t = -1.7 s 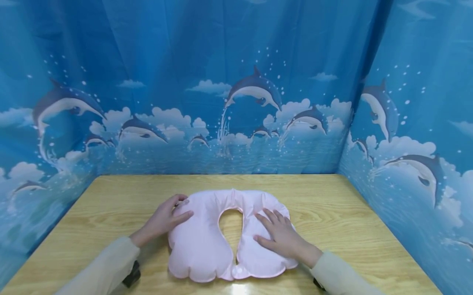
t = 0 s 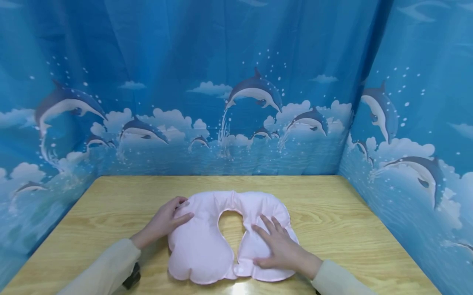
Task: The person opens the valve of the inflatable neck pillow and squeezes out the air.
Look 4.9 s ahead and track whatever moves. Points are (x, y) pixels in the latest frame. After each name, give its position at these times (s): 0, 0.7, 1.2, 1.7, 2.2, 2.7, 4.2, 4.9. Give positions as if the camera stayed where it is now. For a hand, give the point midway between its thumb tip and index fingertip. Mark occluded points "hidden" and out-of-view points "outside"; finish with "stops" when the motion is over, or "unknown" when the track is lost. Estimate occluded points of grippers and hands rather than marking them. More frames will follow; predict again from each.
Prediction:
right hand: (253, 243) (253, 245) (252, 245) (251, 242) (248, 246) (248, 245) (265, 240) (260, 240)

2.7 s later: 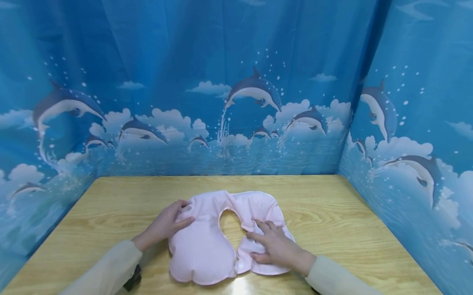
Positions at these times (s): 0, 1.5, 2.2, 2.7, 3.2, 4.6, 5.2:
right hand: (248, 246) (264, 241) (259, 240) (258, 243) (256, 243) (254, 231) (250, 236)

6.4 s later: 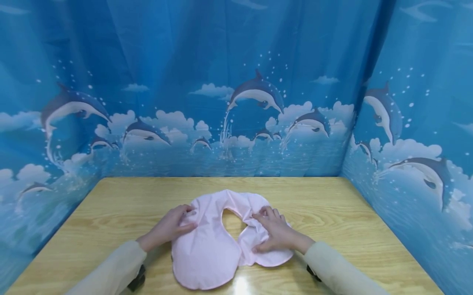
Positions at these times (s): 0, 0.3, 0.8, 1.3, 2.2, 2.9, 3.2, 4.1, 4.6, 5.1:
right hand: (252, 233) (251, 234) (247, 232) (246, 232) (245, 227) (241, 227) (240, 227) (237, 224) (235, 221) (234, 219)

